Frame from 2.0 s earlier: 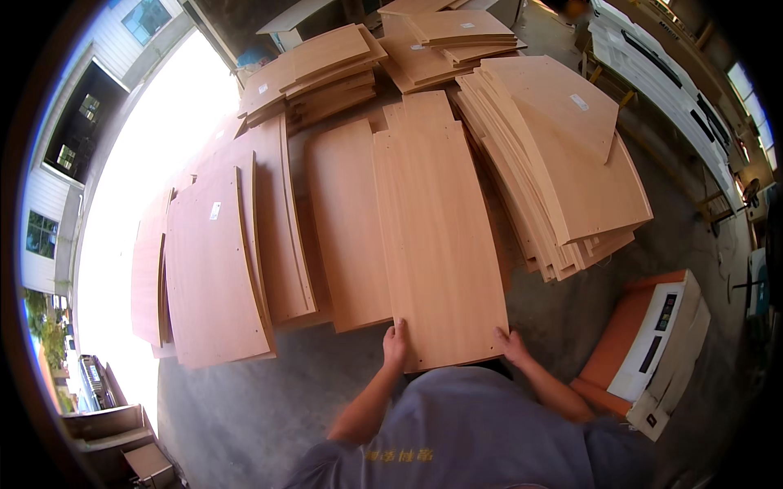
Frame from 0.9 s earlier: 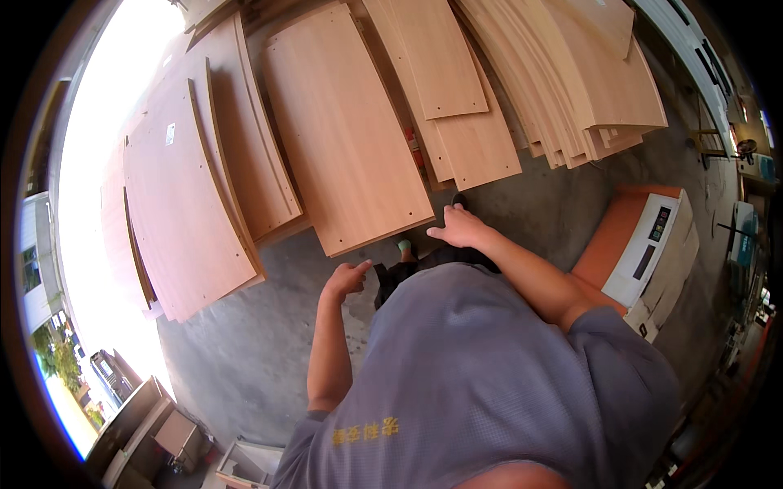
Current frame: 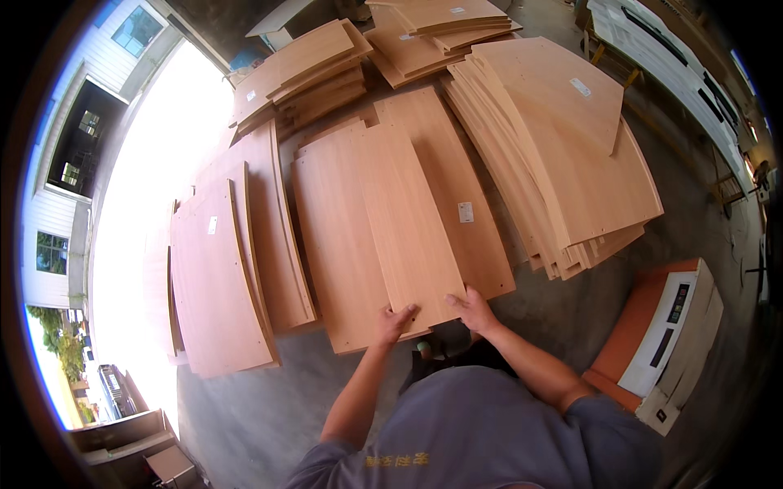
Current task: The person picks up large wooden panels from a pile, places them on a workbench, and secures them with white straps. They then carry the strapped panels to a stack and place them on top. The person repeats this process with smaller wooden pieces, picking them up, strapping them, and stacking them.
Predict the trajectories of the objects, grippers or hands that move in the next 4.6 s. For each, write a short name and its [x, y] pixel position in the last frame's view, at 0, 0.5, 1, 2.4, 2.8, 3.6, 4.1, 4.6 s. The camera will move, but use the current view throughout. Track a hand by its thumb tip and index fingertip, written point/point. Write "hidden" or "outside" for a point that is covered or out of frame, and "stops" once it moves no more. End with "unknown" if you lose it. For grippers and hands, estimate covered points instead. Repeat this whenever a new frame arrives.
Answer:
narrow wooden panel: [407, 226] [344, 262] [340, 253] [340, 253] [340, 253] [353, 310] [345, 258] [342, 253]
wooden panels with white label: [455, 196] [455, 196] [452, 204] [445, 196] [432, 225] [437, 236] [397, 241] [374, 230]
left hand: [414, 303]/[410, 300] [336, 324]/[311, 310] [441, 293]/[426, 276] [441, 270]/[433, 284] [426, 309]/[410, 309] [364, 369]/[355, 373] [334, 319]/[344, 324] [328, 300]/[306, 304]
right hand: [447, 293]/[447, 281] [446, 321]/[455, 327] [447, 286]/[440, 298] [496, 248]/[502, 255] [477, 302]/[473, 298] [507, 309]/[505, 296] [434, 306]/[438, 298] [479, 270]/[479, 275]

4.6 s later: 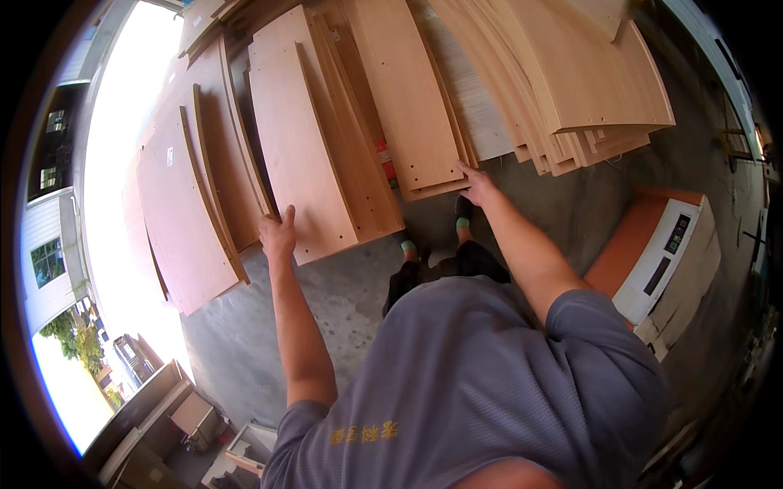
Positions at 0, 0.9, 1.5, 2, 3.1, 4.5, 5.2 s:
bunch of long narrow wooden boards: [406, 98] [418, 90] [487, 216] [463, 422] outside outside outside
left hand: [288, 206]/[269, 215] [432, 171]/[401, 169] [427, 132]/[446, 138] [469, 268]/[507, 282] outside outside outside
right hand: [458, 161]/[459, 167] [474, 192]/[473, 185] [524, 375]/[549, 357] [405, 462]/[424, 449] [284, 481]/[293, 478] outside outside

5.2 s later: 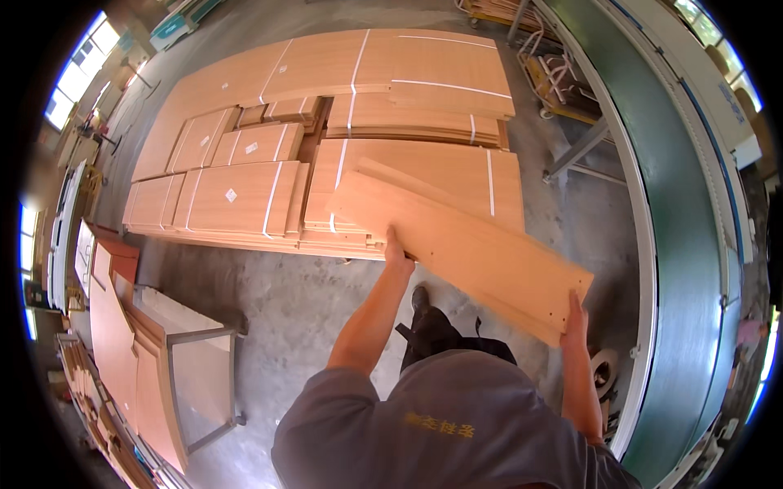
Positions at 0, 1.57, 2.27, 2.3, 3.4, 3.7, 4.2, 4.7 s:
bunch of long narrow wooden boards: [465, 251] [416, 148] [419, 134] stops
right hand: [575, 290]/[564, 290] [489, 146]/[486, 152] [495, 135]/[495, 151] [495, 134]/[494, 150] [497, 142]/[494, 155] [499, 141]/[495, 153] [505, 142]/[501, 154] [504, 142]/[505, 157]

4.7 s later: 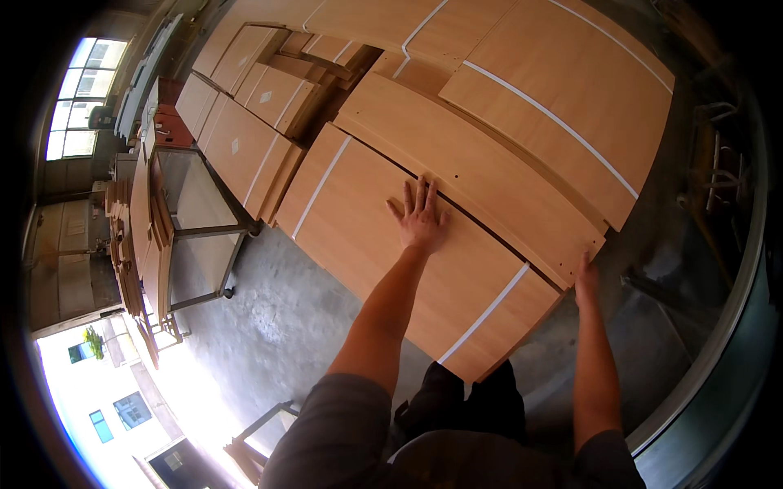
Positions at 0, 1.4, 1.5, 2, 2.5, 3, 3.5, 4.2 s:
bunch of long narrow wooden boards: [475, 171] [482, 159] [475, 155] [486, 159] [445, 137] [444, 135] stops
left hand: [446, 212]/[433, 181] [465, 205]/[447, 173] [459, 206]/[443, 175] [427, 231]/[406, 204] stops
right hand: [585, 249]/[577, 259] [600, 238]/[587, 238] [598, 235]/[587, 234] [587, 245]/[584, 259] [553, 216]/[555, 235] [547, 214]/[553, 232] [543, 211]/[553, 228] [497, 218]/[515, 188]

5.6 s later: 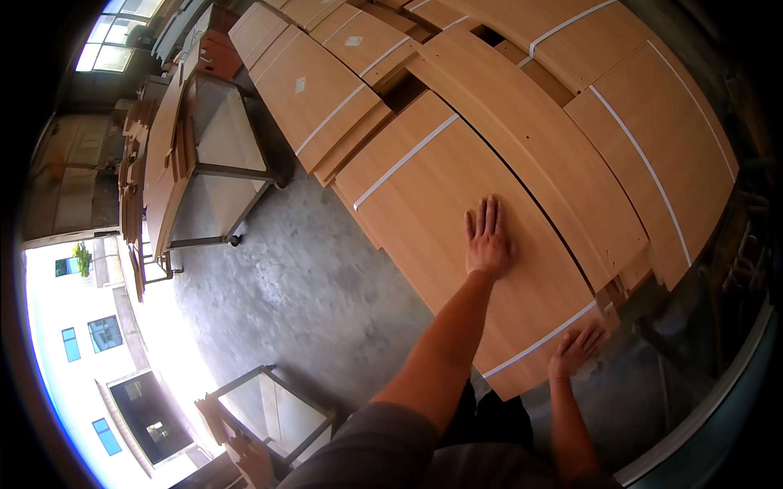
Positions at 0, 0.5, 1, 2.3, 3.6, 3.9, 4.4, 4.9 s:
bunch of long narrow wooden boards: [538, 141] [538, 141] [538, 141] [554, 183] [419, 421] [260, 358] [188, 359] [169, 333]
left hand: [510, 241]/[497, 204] [373, 170]/[344, 160] [350, 151]/[326, 139] [514, 284]/[504, 252] [348, 346]/[399, 335] [209, 355]/[218, 333] [172, 390]/[171, 374] [157, 368]/[156, 354]
right hand: [566, 335]/[594, 323] [568, 334]/[590, 320] [568, 342]/[588, 327] [621, 275]/[611, 276] outside [369, 462]/[379, 448] [220, 325]/[222, 304] [171, 279]/[171, 263]

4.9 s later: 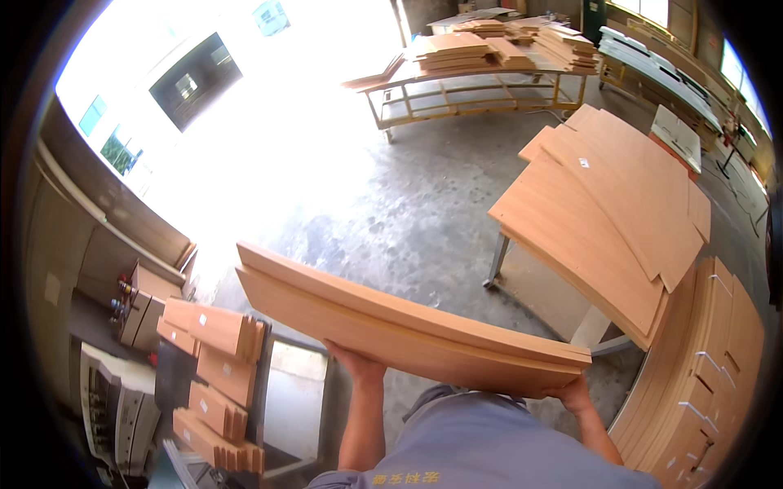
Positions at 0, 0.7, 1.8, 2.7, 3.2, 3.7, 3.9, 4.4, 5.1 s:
bunch of long narrow wooden boards: [410, 330] [476, 145] [536, 73] [560, 54] [549, 55] stops
long narrow wooden board: hidden hidden hidden hidden hidden [547, 64] [541, 52] [514, 53] [510, 56]
left hand: [326, 333]/[350, 306] [413, 132]/[436, 133] [530, 80]/[532, 89] [558, 72]/[558, 80] [556, 83]/[546, 86] [555, 72]/[551, 77] [542, 57]/[541, 61] [515, 63]/[508, 64] [507, 59]/[506, 64]
right hand: [550, 390]/[562, 362] [585, 269]/[584, 271] [572, 150]/[573, 163] [591, 78]/[592, 86] [570, 90]/[576, 93] [561, 78]/[564, 82] [551, 64]/[552, 68] [531, 62]/[535, 65] [530, 70]/[535, 72]

